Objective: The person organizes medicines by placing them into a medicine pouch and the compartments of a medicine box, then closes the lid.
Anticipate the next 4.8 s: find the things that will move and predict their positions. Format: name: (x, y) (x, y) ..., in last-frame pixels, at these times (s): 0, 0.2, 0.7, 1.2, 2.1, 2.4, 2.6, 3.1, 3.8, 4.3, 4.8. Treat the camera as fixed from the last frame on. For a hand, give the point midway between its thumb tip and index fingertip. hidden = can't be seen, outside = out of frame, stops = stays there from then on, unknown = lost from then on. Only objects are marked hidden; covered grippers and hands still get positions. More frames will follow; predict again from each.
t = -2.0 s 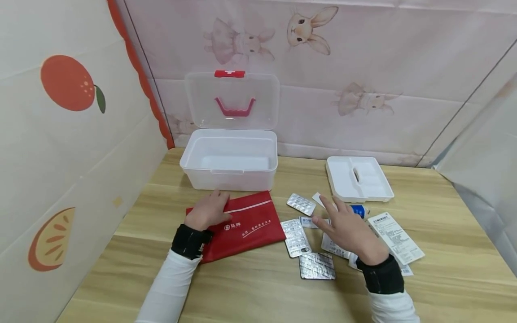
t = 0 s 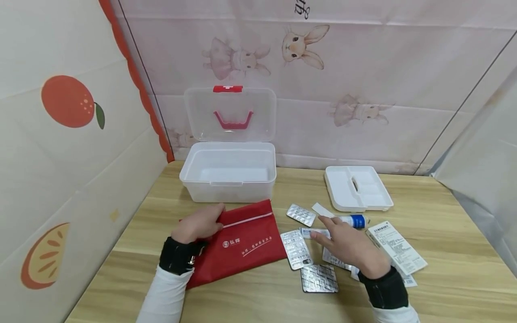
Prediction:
red medicine pouch: (235, 242) (234, 244) (234, 244) (238, 251) (241, 246) (245, 251) (247, 251) (246, 247) (256, 233) (260, 229) (261, 222)
left hand: (222, 224) (223, 225) (216, 227) (216, 229) (224, 224) (231, 223) (239, 224) (240, 220) (243, 252) (232, 259) (227, 250)
right hand: (311, 225) (310, 226) (309, 220) (307, 218) (292, 223) (264, 242) (252, 255) (252, 261) (257, 253) (258, 249) (261, 245)

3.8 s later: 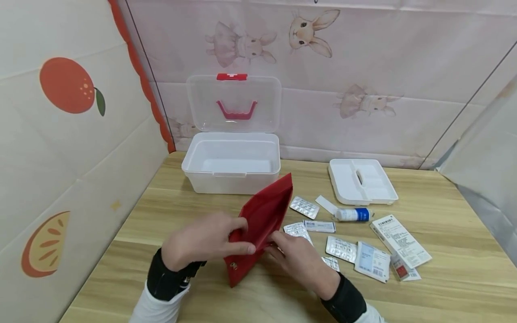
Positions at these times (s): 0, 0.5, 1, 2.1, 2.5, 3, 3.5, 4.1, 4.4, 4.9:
red medicine pouch: (261, 225) (264, 221) (265, 215) stops
blister pack of green pills: (297, 233) (297, 233) (297, 233) (297, 233) (297, 233) (290, 241) (291, 241) (292, 234) (292, 229) (300, 216)
left hand: (247, 244) (237, 251) (231, 242) (229, 239) (230, 238) (232, 241) stops
right hand: (261, 246) (262, 242) (265, 238) (286, 219) (295, 232) (283, 247) (285, 246) (291, 242) (295, 233) (309, 225)

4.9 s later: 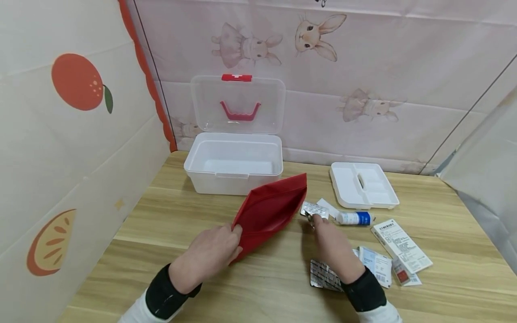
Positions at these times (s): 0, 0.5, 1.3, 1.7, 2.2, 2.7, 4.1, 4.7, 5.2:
blister pack of green pills: (310, 220) (312, 212) (319, 202) (321, 201) (323, 201) (325, 204) (277, 215) (273, 218) (272, 223)
right hand: (311, 227) (315, 218) (319, 208) (321, 208) (325, 206) (324, 208) (282, 213) (276, 212) (275, 214)

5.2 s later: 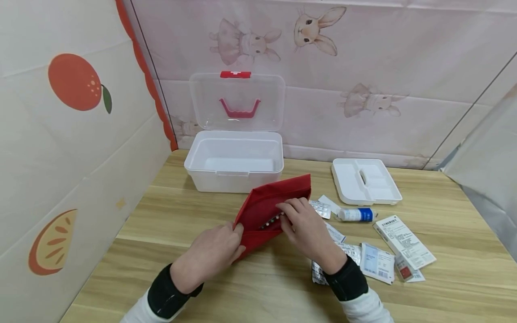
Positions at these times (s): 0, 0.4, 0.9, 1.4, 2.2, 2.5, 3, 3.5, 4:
blister pack of green pills: (272, 221) hidden hidden hidden (287, 221) stops
silver blister pack of white pills: (351, 252) (351, 252) (351, 252) (351, 252) (351, 252) (351, 252) (351, 252) (351, 252) (335, 260)
right hand: (276, 211) (276, 212) (276, 214) (281, 211) (311, 218) (320, 235) (322, 234) (328, 240) (324, 241)

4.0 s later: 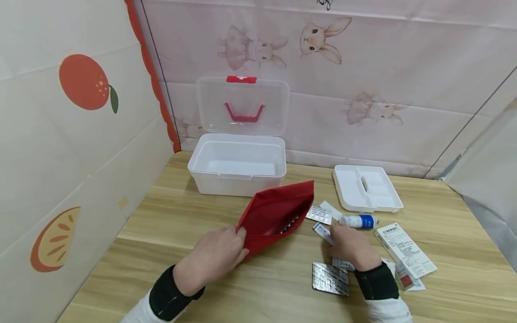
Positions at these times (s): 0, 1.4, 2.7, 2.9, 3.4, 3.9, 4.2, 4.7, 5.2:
silver blister pack of white pills: (343, 263) (342, 248) (323, 210) (319, 206) (312, 202) (290, 209) (287, 211) (277, 227) (275, 231)
right hand: (326, 246) (330, 246) (320, 212) (321, 210) (308, 214) (281, 223) (277, 224) (274, 228) (274, 232)

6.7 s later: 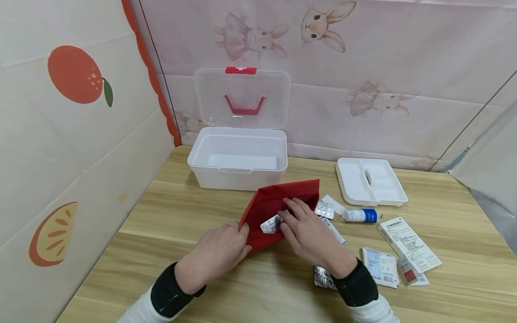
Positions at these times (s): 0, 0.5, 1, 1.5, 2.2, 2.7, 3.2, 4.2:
right hand: (277, 220) (267, 232) (270, 231) (276, 228) (306, 210) (327, 204) (329, 210) (319, 218)

